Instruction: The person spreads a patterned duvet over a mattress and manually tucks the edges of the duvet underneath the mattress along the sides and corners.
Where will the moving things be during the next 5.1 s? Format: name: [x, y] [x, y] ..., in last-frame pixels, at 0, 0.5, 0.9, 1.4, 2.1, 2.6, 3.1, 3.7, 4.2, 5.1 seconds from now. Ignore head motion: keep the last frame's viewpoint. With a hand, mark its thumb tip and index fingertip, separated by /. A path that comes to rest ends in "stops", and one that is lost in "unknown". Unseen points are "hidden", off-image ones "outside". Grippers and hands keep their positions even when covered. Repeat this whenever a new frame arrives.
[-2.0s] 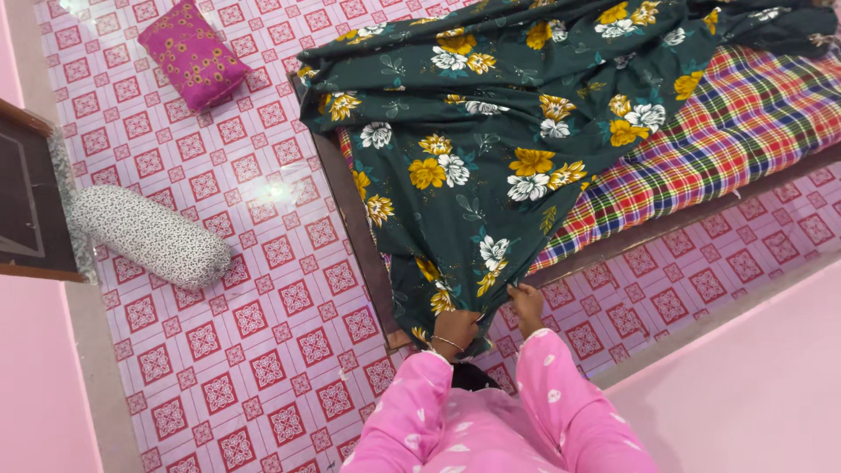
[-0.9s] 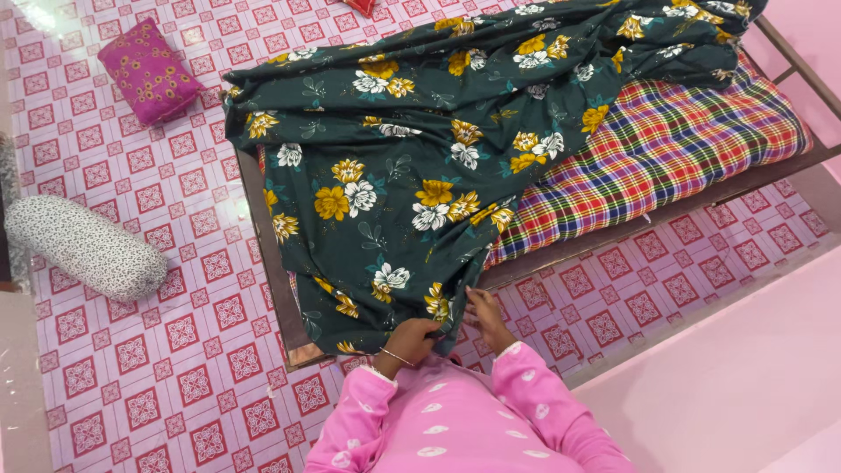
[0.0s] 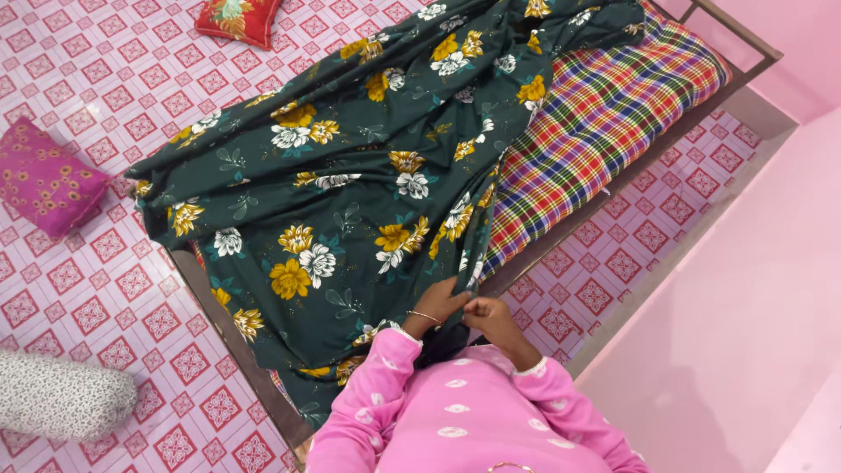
dark green floral duvet: [402, 164] [407, 163] [399, 155] [401, 144] [424, 147] [413, 153] [410, 158] [419, 198] [436, 186] [450, 188]
left hand: [470, 293]/[466, 285] [500, 299]/[505, 291] [517, 273]/[518, 268] [515, 236]/[494, 240] [543, 255]/[542, 249] [528, 243]/[516, 215] [542, 249]/[555, 227] [572, 282]/[564, 262] [622, 211]/[598, 219] [656, 208]/[650, 210]
right hand: [465, 319]/[465, 313] [514, 245]/[513, 244] [513, 219]/[509, 206] [515, 273]/[511, 258] [556, 194]/[563, 188] [547, 213]/[548, 204] [562, 217]/[559, 219] [604, 237]/[599, 236] [605, 237]/[594, 246] [661, 202]/[654, 213]

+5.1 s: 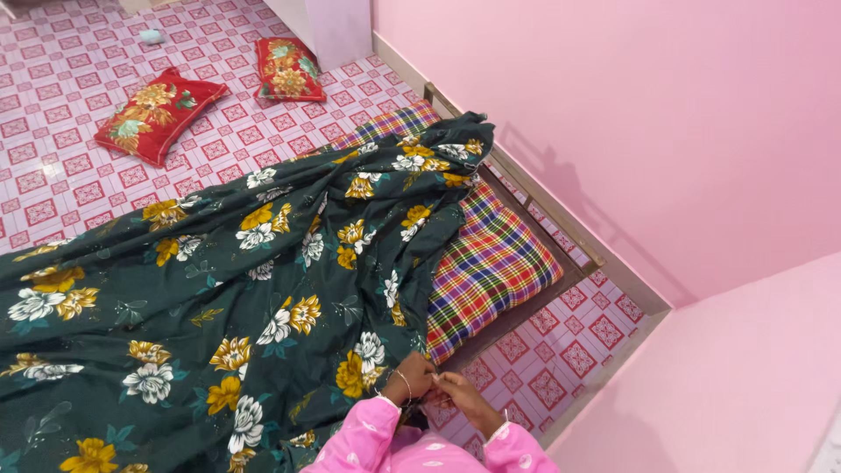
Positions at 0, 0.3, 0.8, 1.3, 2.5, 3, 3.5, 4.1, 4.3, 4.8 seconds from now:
dark green floral duvet: [193, 343] [214, 325] [270, 261] [305, 233] [308, 223] [313, 226] [315, 219] [332, 219] [325, 221] [324, 223]
left hand: [436, 373]/[434, 372] [458, 347]/[469, 349] [487, 272]/[487, 278] [507, 236]/[487, 242] [525, 255]/[501, 236] [534, 215]/[524, 214] [538, 239]/[531, 229] [575, 231]/[553, 205] [554, 225]/[548, 207] [554, 227]/[552, 212]
right hand: [430, 371]/[425, 381] [454, 330]/[450, 339] [482, 259]/[477, 257] [508, 248]/[502, 248] [522, 225]/[521, 224] [527, 209]/[523, 210] [539, 203]/[536, 200] [553, 206]/[550, 202] [550, 203]/[546, 201] [547, 191]/[540, 197]

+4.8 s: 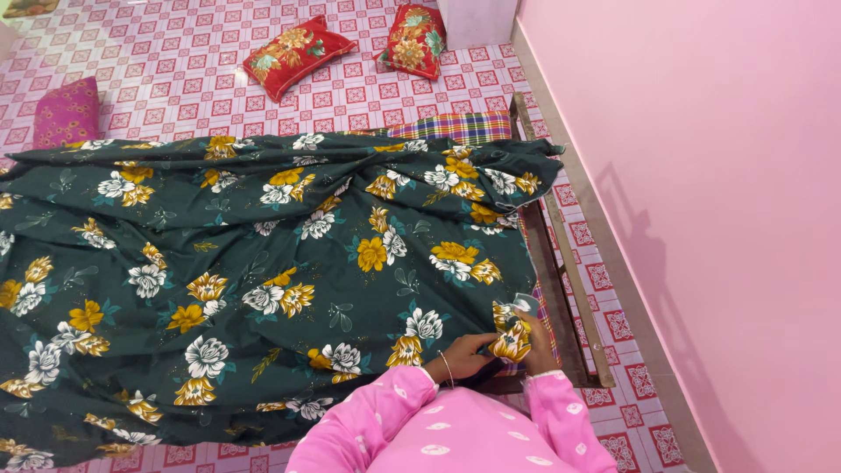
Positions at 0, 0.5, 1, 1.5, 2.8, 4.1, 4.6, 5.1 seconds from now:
dark green floral duvet: [205, 261] [200, 257] [202, 257] [197, 255] [202, 298] stops
left hand: [497, 354]/[505, 334] [527, 353]/[535, 335] [507, 335]/[507, 319] [522, 350]/[528, 339] [442, 352]/[448, 337] [443, 424]/[454, 413] [519, 429]/[525, 420] [578, 411]/[582, 405]
right hand: [519, 304]/[509, 306] [550, 296]/[550, 296] [569, 276]/[565, 284] [586, 291]/[580, 296] [472, 346]/[481, 339] [448, 418]/[456, 406] [529, 439]/[527, 425] [592, 426]/[587, 404]

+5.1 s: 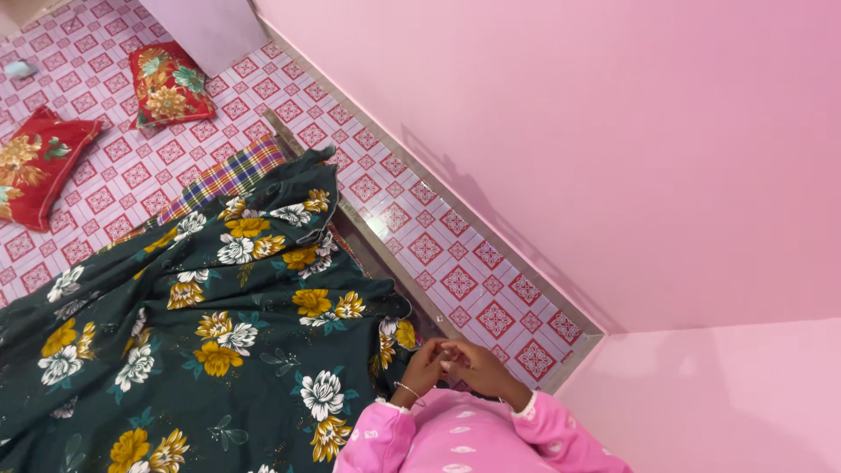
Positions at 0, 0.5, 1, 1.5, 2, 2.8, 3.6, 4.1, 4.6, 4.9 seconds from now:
left hand: [447, 350]/[451, 342] [493, 294]/[493, 287] [522, 267]/[518, 256] [471, 229]/[470, 220] [416, 175]/[412, 171] [289, 77]/[286, 71] [251, 22]/[246, 24] [211, 4]/[205, 10] [185, 54]/[177, 67] [172, 60]/[167, 77]
right hand: [447, 365]/[443, 345] [491, 297]/[486, 288] [526, 259]/[518, 254] [473, 218]/[466, 210] [411, 159]/[405, 156] [274, 59]/[274, 58] [234, 5]/[234, 5] [201, 3]/[199, 4] [168, 28]/[166, 38] [157, 43]/[158, 53]

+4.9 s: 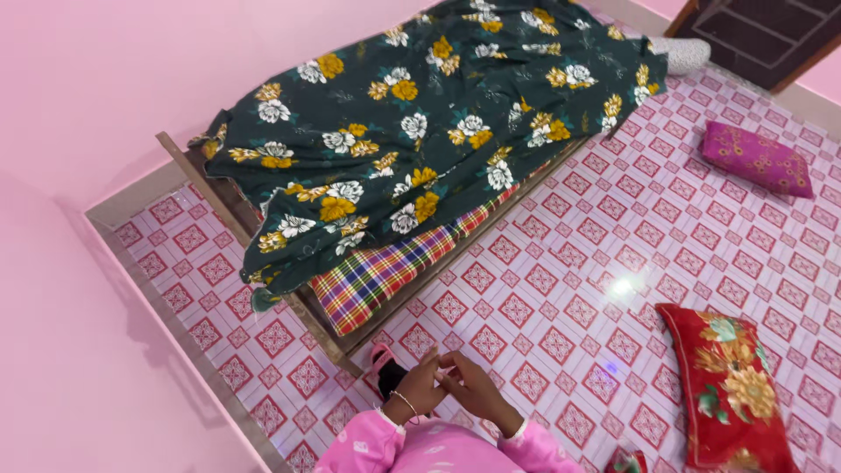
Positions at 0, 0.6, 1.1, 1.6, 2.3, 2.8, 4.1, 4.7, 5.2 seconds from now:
dark green floral duvet: [449, 95] [449, 95] [449, 95] [449, 95] outside outside [459, 36] stops
left hand: [451, 384]/[448, 358] [438, 272]/[442, 262] [421, 233]/[411, 228] [431, 181]/[405, 181] [393, 189]/[395, 190] [412, 225]/[404, 223] [467, 232]/[451, 223] [503, 208]/[485, 194] [539, 158]/[524, 150]
right hand: [439, 374]/[438, 363] [424, 273]/[422, 269] [407, 226]/[406, 221] [424, 174]/[417, 163] [421, 181]/[412, 170] [431, 205]/[419, 202] [461, 223]/[460, 208] [502, 203]/[500, 190] [529, 151]/[529, 148]

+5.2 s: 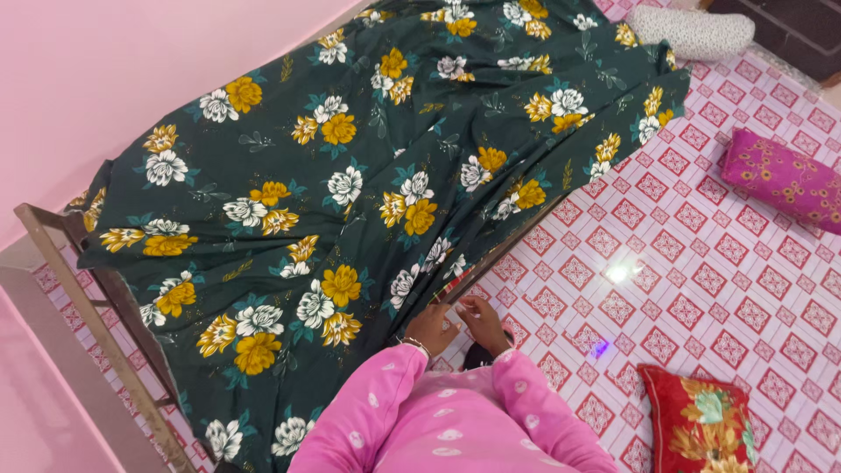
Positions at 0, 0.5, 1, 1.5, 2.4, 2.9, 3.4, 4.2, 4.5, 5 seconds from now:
dark green floral duvet: [405, 134] [405, 134] [405, 134] [457, 116] [451, 109] [436, 126] [439, 170] stops
left hand: [460, 326]/[449, 305] [483, 278]/[466, 267] [487, 260]/[465, 250] [445, 256]/[437, 245] [469, 283]/[459, 283] [494, 267]/[480, 266] [510, 274]/[495, 264] [634, 278]/[617, 251] [698, 267]/[663, 230] [696, 224]/[659, 191]
right hand: [455, 307]/[460, 297] [476, 261]/[478, 256] [482, 240]/[481, 229] [484, 256]/[474, 239] [502, 277]/[504, 274] [495, 263]/[494, 260] [505, 269]/[503, 261] [628, 288]/[622, 268] [676, 270]/[673, 242] [679, 240]/[678, 208]

